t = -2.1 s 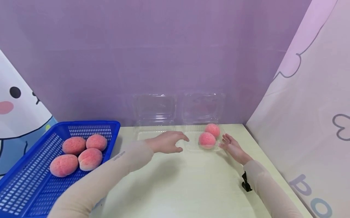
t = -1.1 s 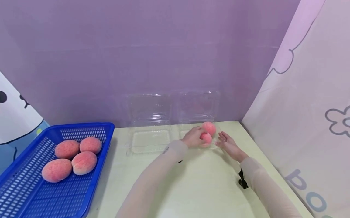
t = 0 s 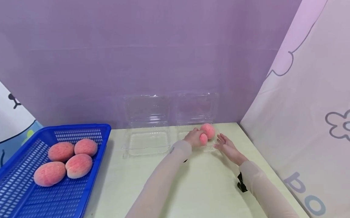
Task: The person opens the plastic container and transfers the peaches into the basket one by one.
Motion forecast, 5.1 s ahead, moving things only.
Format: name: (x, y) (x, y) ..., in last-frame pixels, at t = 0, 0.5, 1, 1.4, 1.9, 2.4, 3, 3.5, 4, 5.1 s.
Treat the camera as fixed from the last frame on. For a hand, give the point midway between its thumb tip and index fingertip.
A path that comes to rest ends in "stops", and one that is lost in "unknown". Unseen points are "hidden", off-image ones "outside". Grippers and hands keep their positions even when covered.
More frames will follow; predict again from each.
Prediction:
pink peach: (201, 139) (201, 139) (199, 137) (198, 135) (196, 135) (185, 142) (164, 146) (142, 148) (114, 143) (63, 170)
left hand: (205, 139) (205, 138) (202, 137) (200, 136) (198, 137) (187, 146) (167, 148) (146, 149) (118, 144) (71, 170)

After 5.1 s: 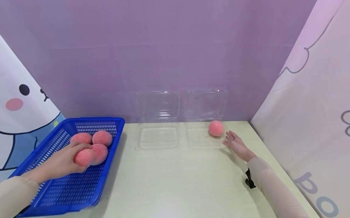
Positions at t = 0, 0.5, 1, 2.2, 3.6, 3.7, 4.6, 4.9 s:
pink peach: (84, 157) (72, 169) (66, 178) (64, 179) (63, 180) (63, 180) (60, 181) (60, 181)
left hand: (90, 157) (77, 168) (74, 177) (70, 176) (67, 175) unknown

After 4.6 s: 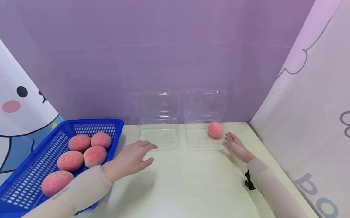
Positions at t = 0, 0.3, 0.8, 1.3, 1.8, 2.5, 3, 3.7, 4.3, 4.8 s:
pink peach: (215, 130) (215, 130) (215, 130) (215, 130) (216, 130) (216, 130) (218, 132) (218, 132) (215, 127) (207, 126)
left hand: (154, 153) (173, 150) (195, 138) (207, 134) (216, 130) (219, 131) (221, 133) (221, 134) (218, 130) (210, 130)

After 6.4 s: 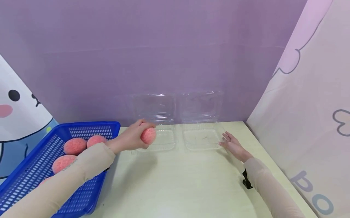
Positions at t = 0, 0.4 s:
pink peach: (148, 134) (126, 136)
left hand: (151, 137) (130, 137)

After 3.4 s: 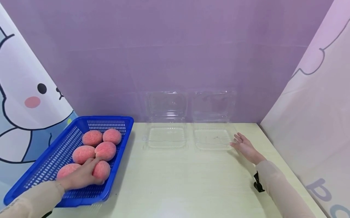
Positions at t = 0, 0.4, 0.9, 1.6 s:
left hand: (105, 168) (106, 168) (104, 167) (96, 167)

